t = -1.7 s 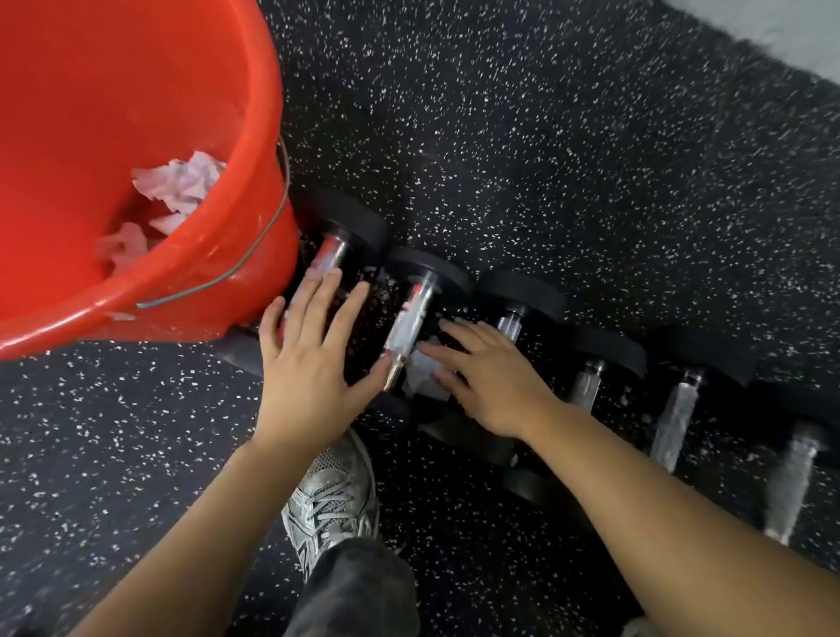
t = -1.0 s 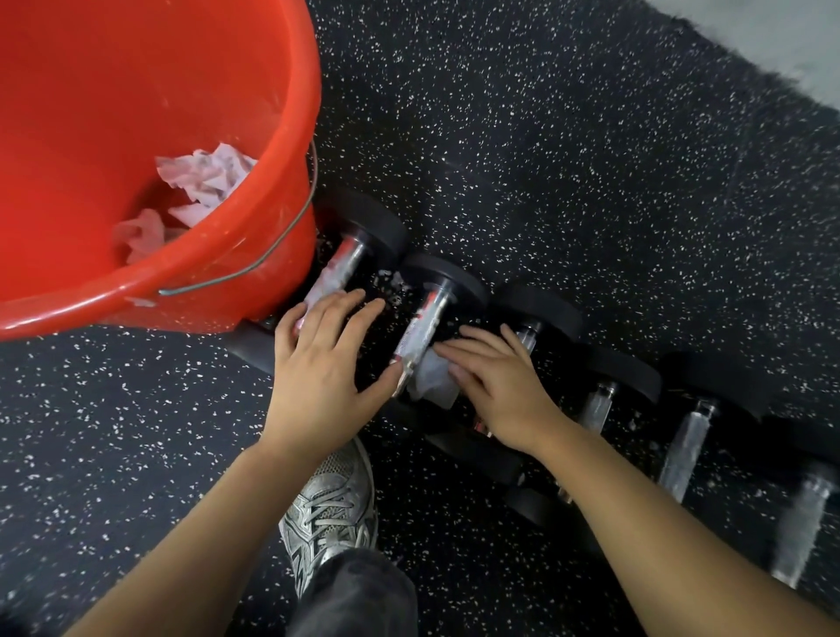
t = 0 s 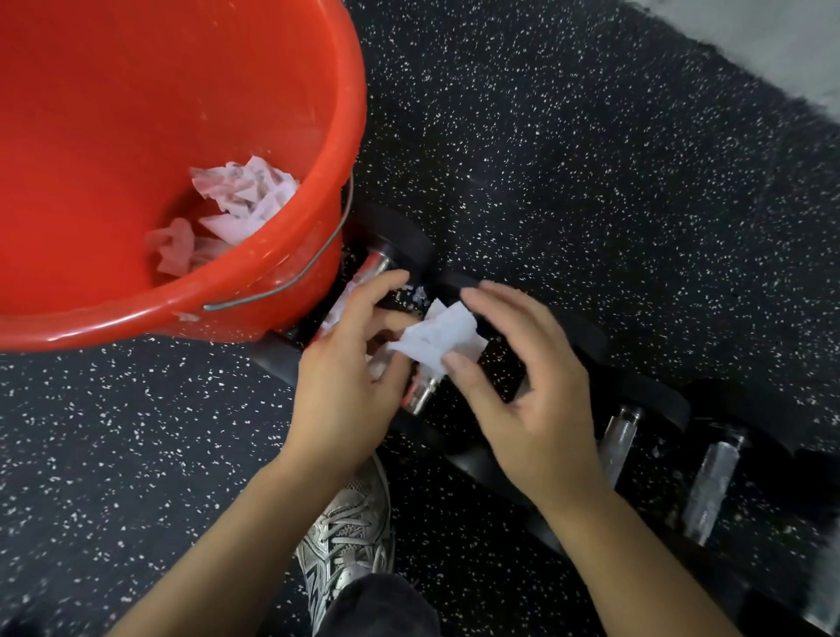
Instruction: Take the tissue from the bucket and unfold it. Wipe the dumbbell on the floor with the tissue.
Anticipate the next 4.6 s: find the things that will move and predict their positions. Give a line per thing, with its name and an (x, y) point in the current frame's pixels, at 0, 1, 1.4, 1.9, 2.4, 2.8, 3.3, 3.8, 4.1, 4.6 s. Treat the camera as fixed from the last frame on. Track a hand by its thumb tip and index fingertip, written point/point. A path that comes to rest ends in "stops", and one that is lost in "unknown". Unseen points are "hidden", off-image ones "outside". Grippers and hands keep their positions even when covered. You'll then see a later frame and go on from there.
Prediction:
white tissue: (438, 336) (427, 345) (396, 342) (347, 303) (361, 296) (357, 305) (359, 298) (360, 298) (327, 327) (328, 326)
left hand: (403, 353)/(407, 279) (402, 338)/(382, 287) (371, 354)/(333, 284) (321, 377)/(282, 315) (323, 386)/(270, 318) (322, 387)/(271, 319) stops
right hand: (457, 352)/(469, 298) (433, 353)/(418, 332) (403, 347)/(408, 311) (353, 301)/(343, 273) (365, 285)/(357, 255) (349, 303)/(345, 270) (354, 301)/(347, 268) (356, 297)/(349, 263) (325, 344)/(308, 314) (330, 337)/(311, 311)

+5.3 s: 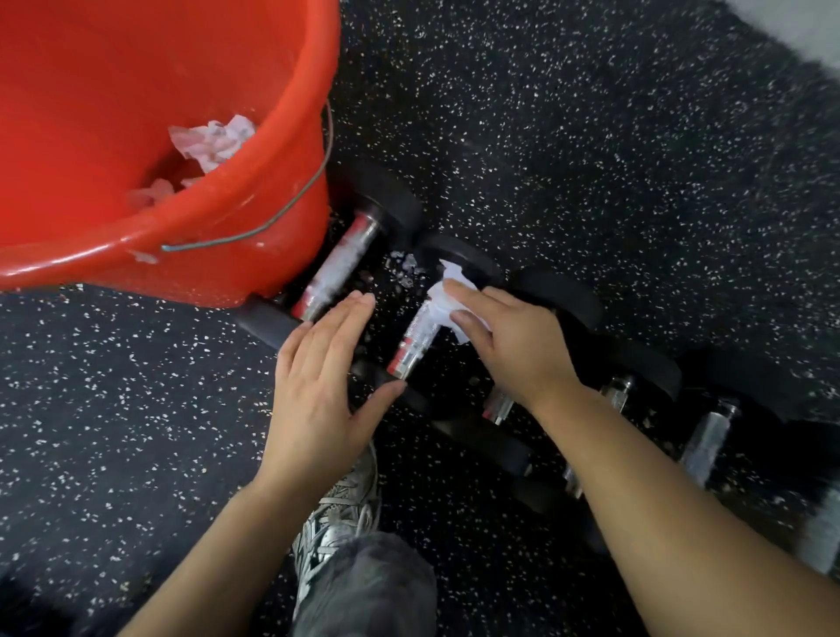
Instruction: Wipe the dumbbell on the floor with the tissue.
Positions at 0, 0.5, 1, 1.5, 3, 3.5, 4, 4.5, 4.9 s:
white tissue: (449, 301) (404, 350) (403, 349) (436, 312) (434, 299) (393, 358) (550, 346) (516, 379) (497, 395)
left hand: (396, 378)/(360, 297) (405, 378)/(346, 290) (400, 377)/(336, 290) (401, 377)/(338, 291) (408, 380)/(340, 289) (404, 379)/(344, 287) (499, 430)/(462, 322) (502, 437)/(466, 331) (500, 438)/(464, 329)
right hand: (460, 308)/(451, 278) (414, 363)/(397, 340) (416, 357)/(395, 330) (444, 311)/(430, 282) (439, 300)/(427, 274) (407, 367)/(381, 348) (561, 347)/(547, 316) (525, 390)/(502, 364) (519, 411)/(487, 382)

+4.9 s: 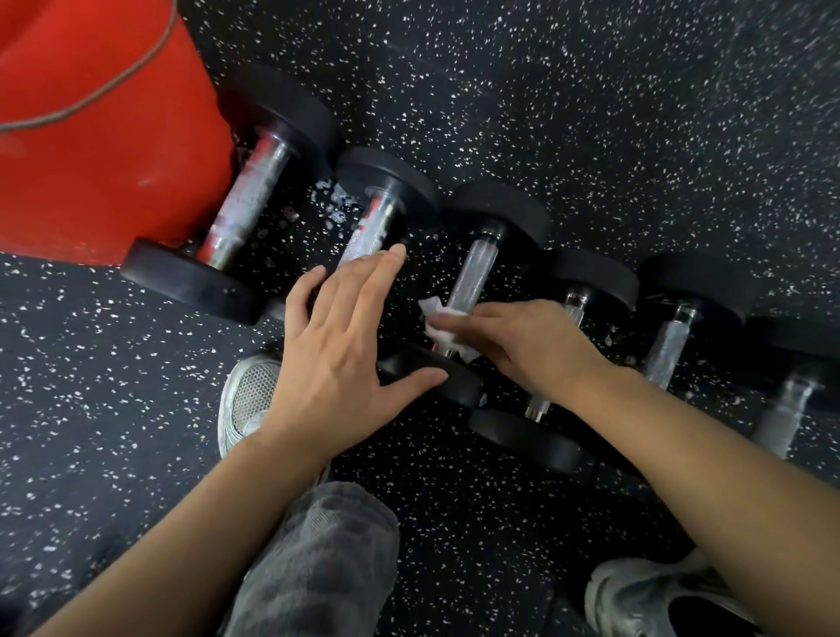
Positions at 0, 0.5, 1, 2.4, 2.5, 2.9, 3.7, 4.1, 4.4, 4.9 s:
white tissue: (444, 326) (465, 273) (467, 269) (586, 317) (588, 325) (561, 321) (566, 320) (537, 392) (562, 320) (566, 318)
left hand: (443, 368)/(389, 250) (444, 368)/(388, 250) (443, 367)/(386, 249) (522, 399)/(483, 269) (548, 416)/(511, 280) (558, 453)/(547, 307) (566, 453)/(541, 305) stops
right hand: (470, 340)/(432, 313) (478, 287)/(457, 258) (485, 285)/(466, 255) (605, 333)/(594, 300) (608, 342)/(596, 312) (568, 326)/(552, 293) (588, 328)/(568, 296) (564, 406)/(531, 378) (576, 341)/(556, 310) (581, 337)/(559, 308)

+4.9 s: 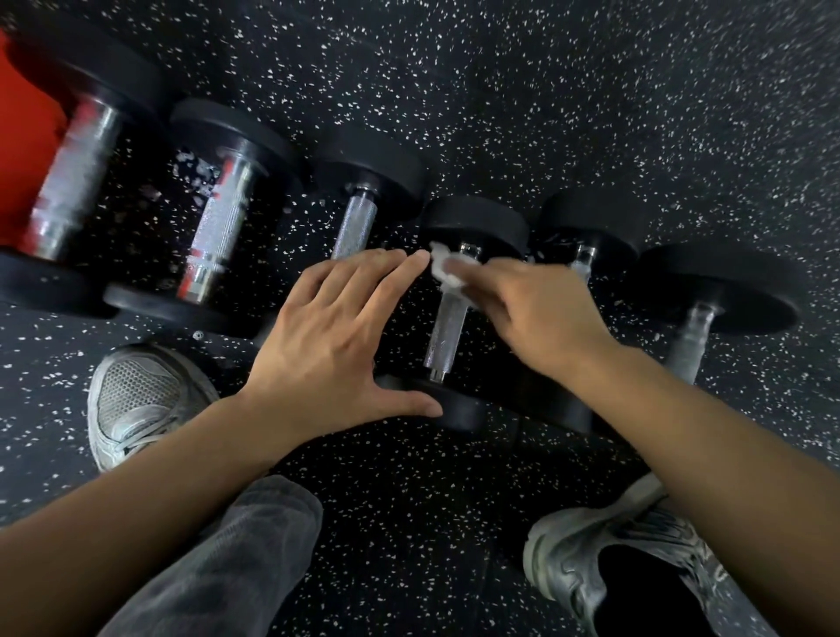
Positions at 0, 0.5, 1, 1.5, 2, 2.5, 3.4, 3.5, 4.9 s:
white tissue: (449, 268) (423, 342) (428, 343) (437, 305) (439, 296) (500, 257) outside outside (550, 337)
left hand: (449, 404)/(411, 251) (450, 404)/(411, 251) (450, 403)/(412, 253) (449, 402)/(413, 255) (445, 399)/(415, 255) (420, 376)/(425, 174) outside/(715, 248) (726, 516)/(635, 276) (579, 398)/(543, 291)
right hand: (464, 285)/(443, 259) (449, 358)/(414, 335) (447, 363)/(412, 341) (455, 330)/(426, 302) (452, 318)/(427, 293) (523, 279)/(486, 249) outside outside (569, 352)/(541, 333)

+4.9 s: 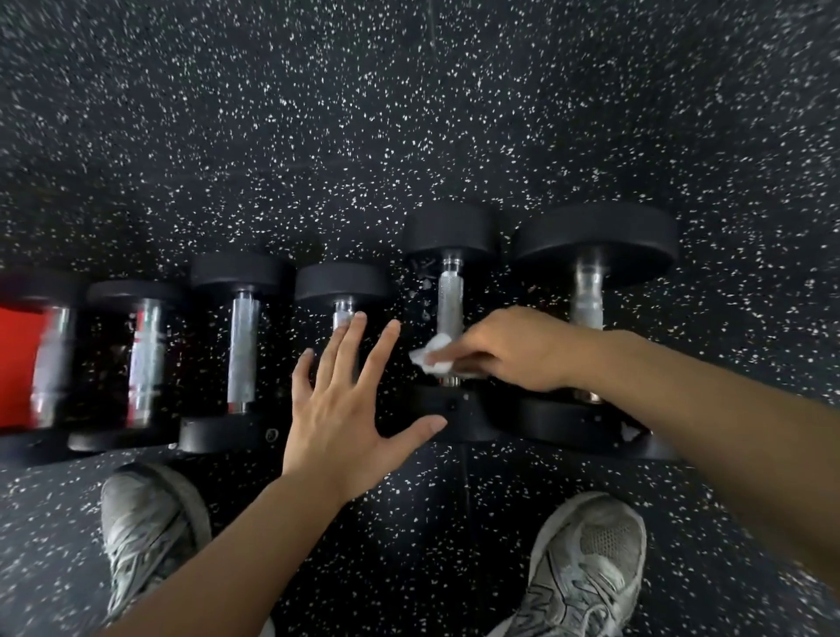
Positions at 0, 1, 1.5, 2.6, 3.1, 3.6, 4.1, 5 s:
white tissue: (434, 355) (432, 319) (428, 278) (435, 289) (436, 319) (429, 343) (537, 289) (610, 287)
left hand: (440, 411)/(391, 320) (439, 409)/(384, 324) (439, 408)/(382, 324) (440, 409)/(385, 324) (441, 409)/(386, 323) (441, 409)/(385, 323) (474, 420)/(415, 309) (664, 447)/(586, 293)
right hand: (457, 362)/(425, 354) (455, 327)/(425, 320) (459, 281)/(418, 273) (457, 303)/(424, 288) (470, 324)/(422, 322) (457, 349)/(412, 339) (562, 302)/(527, 273) (633, 301)/(598, 278)

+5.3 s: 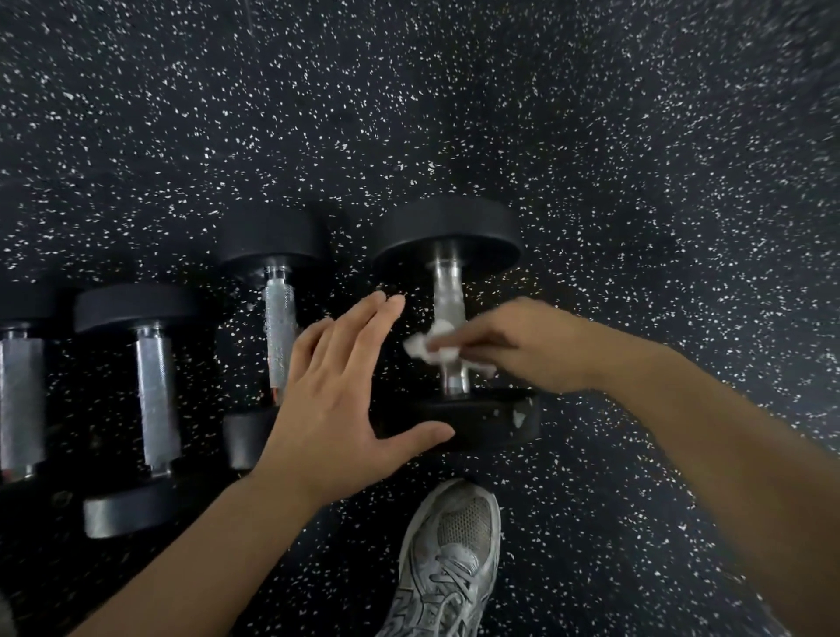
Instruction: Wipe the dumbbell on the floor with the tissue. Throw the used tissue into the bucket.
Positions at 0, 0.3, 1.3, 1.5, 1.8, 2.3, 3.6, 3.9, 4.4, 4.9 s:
white tissue: (437, 344) (448, 322) (501, 349) (490, 285) (460, 342) (408, 354) (354, 278) hidden hidden hidden
black dumbbell with chrome handle: (450, 322) (465, 324) (513, 318) (506, 325) (471, 321) (418, 325) (394, 349) stops
left hand: (455, 419)/(394, 294) (488, 424)/(415, 289) (560, 418)/(474, 281) (535, 419)/(454, 287) (451, 418)/(395, 286) (449, 429)/(383, 280) (308, 463)/(137, 20) unknown
right hand: (462, 348)/(426, 341) (469, 332)/(436, 323) (529, 354)/(492, 355) (521, 296)/(486, 279) (483, 356)/(447, 346) (436, 367)/(398, 349) (373, 287)/(332, 268) unknown

